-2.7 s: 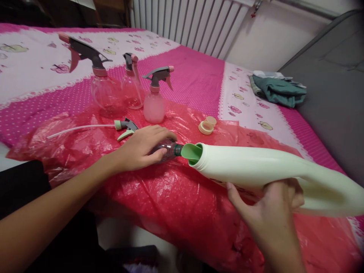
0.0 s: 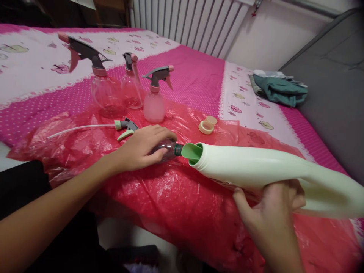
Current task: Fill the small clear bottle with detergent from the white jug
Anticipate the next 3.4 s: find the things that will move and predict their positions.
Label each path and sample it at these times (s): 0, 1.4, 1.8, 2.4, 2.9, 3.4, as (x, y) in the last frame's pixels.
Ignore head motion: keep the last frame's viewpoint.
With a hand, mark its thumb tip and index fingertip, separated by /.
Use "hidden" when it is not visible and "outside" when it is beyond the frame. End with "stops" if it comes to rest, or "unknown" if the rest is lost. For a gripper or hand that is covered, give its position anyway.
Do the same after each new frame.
right hand: (237, 186)/(253, 170) (227, 184)/(262, 163) (213, 177)/(281, 167) (214, 177)/(279, 163) (219, 177)/(267, 163) (222, 179)/(267, 162)

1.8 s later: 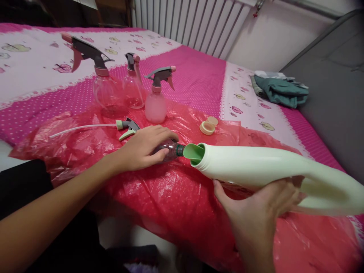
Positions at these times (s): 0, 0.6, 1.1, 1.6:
right hand: (215, 177)/(283, 168) (215, 177)/(280, 164) (220, 178)/(268, 164) (223, 180)/(269, 163)

